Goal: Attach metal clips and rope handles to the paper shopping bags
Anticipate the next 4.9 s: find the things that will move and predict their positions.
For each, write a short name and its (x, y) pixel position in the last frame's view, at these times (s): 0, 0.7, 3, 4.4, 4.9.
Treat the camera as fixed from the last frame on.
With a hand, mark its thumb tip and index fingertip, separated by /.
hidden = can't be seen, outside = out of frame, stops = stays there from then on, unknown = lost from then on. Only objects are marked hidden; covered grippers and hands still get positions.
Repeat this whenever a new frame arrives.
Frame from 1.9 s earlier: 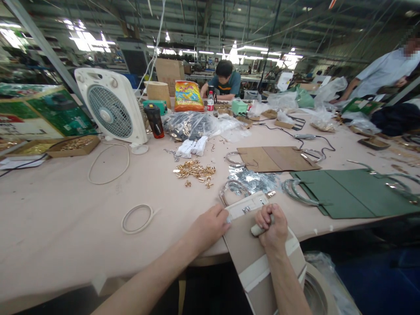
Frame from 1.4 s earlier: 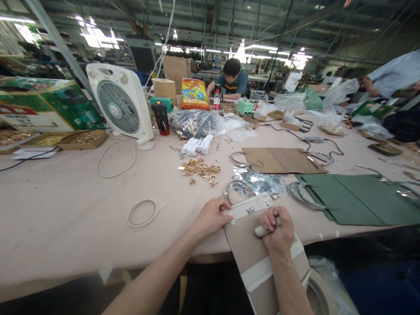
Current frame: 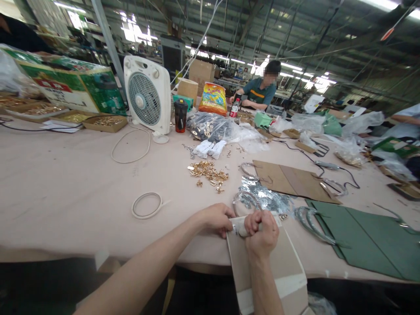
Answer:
beige and brown bag with handles: (269, 271) (270, 269) (264, 263) (271, 290) (272, 284)
wrapped cylindrical hand tool: (248, 228) (241, 209) (307, 224) (313, 240) (313, 240)
left hand: (231, 232)/(238, 229) (230, 231)/(234, 229) (237, 221)/(240, 218) unknown
right hand: (266, 211)/(258, 223) (235, 197)/(236, 212) (302, 224)/(300, 219) (256, 279)/(248, 277) (260, 278)/(253, 277)

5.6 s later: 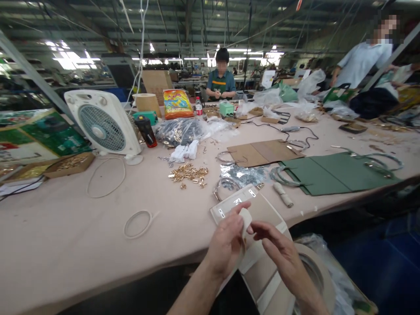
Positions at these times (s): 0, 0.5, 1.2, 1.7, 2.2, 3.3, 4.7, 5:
beige and brown bag with handles: (256, 243) (256, 243) (256, 243) (256, 243) (256, 243) (256, 243) (253, 230) (252, 229)
white tape strip with tan backing: (241, 241) (261, 247) (289, 258) (291, 261) (291, 267) (265, 244) hidden hidden
left hand: (241, 218)/(249, 208) (257, 208)/(263, 222) (305, 238)/(302, 258) (304, 239)/(302, 239) (300, 238)/(298, 256) (273, 219)/(277, 231) (262, 216)/(264, 226) (263, 217)/(266, 227)
right hand: (259, 240)/(249, 227) (267, 248)/(265, 253) (320, 246)/(309, 236) (308, 240)/(303, 241) (308, 246)/(299, 236) (298, 237)/(296, 242) (249, 194)/(249, 192) (248, 193)/(247, 184)

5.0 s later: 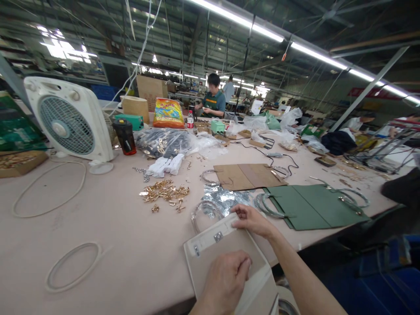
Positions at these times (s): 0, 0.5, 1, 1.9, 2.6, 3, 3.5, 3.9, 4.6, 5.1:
beige and brown bag with handles: (233, 276) (236, 281) (253, 289) (253, 297) stops
white tape strip with tan backing: hidden (231, 314) (232, 305) (229, 313) outside outside (218, 314) (216, 308) outside outside
left hand: (247, 262)/(250, 276) (246, 260)/(252, 259) (249, 255)/(249, 244) (248, 268)/(254, 244) (254, 268)/(251, 282) (253, 268)/(252, 283) (251, 267)/(251, 281) (245, 262)/(244, 276) (247, 282)/(251, 289) (247, 281)/(250, 288)
right hand: (233, 226)/(231, 213) (245, 221)/(243, 221) (264, 234)/(262, 232) (254, 267)/(248, 265) (255, 269)/(253, 271) (253, 269)/(253, 272) (253, 266)/(253, 272) (253, 266)/(252, 273) (234, 229)/(234, 234) (233, 231)/(232, 232)

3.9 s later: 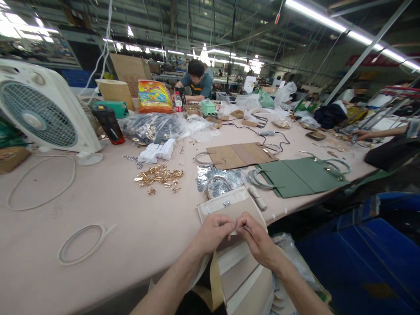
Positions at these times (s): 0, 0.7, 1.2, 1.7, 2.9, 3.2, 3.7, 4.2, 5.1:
beige and brown bag with handles: (240, 251) (240, 251) (240, 251) (238, 240) (237, 244) stops
white tape strip with tan backing: (210, 261) (218, 275) (218, 273) (218, 272) (213, 266) (212, 264) (209, 267) (210, 272) (203, 269)
left hand: (234, 225)/(234, 236) (237, 240)/(240, 245) (237, 240)/(239, 245) (239, 238)/(242, 245) (232, 223)/(237, 215) (231, 228)/(226, 200) (229, 235)/(234, 208) (235, 233)/(240, 238) (228, 226)/(231, 234)
right hand: (241, 227)/(240, 233) (225, 201)/(225, 205) (224, 203)/(224, 204) (222, 197)/(220, 195) (228, 207)/(226, 195) (243, 206)/(237, 204) (234, 229)/(227, 229) (238, 231)/(235, 233) (246, 220)/(245, 220)

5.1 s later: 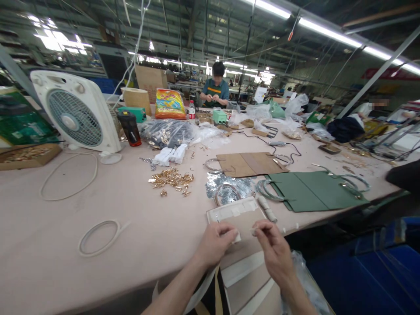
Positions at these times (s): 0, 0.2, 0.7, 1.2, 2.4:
white tape strip with tan backing: (213, 276) (217, 290) hidden hidden (167, 294)
left hand: (239, 235)/(241, 243) (247, 262)/(252, 266) (249, 266)/(254, 266) (248, 266)/(252, 269) (177, 263)/(184, 252)
right hand: (258, 230)/(256, 230) (248, 215)/(247, 215) (220, 215)/(217, 220) (217, 218)/(215, 219) (217, 211)/(214, 211)

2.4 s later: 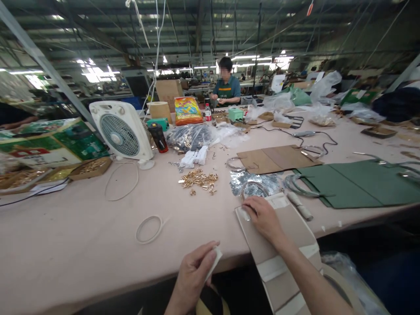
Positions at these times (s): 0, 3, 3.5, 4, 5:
beige and brown bag with handles: (279, 252) (293, 253) (286, 248) (283, 247) (391, 290)
right hand: (246, 205)/(243, 206) (248, 205)/(246, 204) (287, 216)/(285, 206) (257, 261)/(270, 227) outside

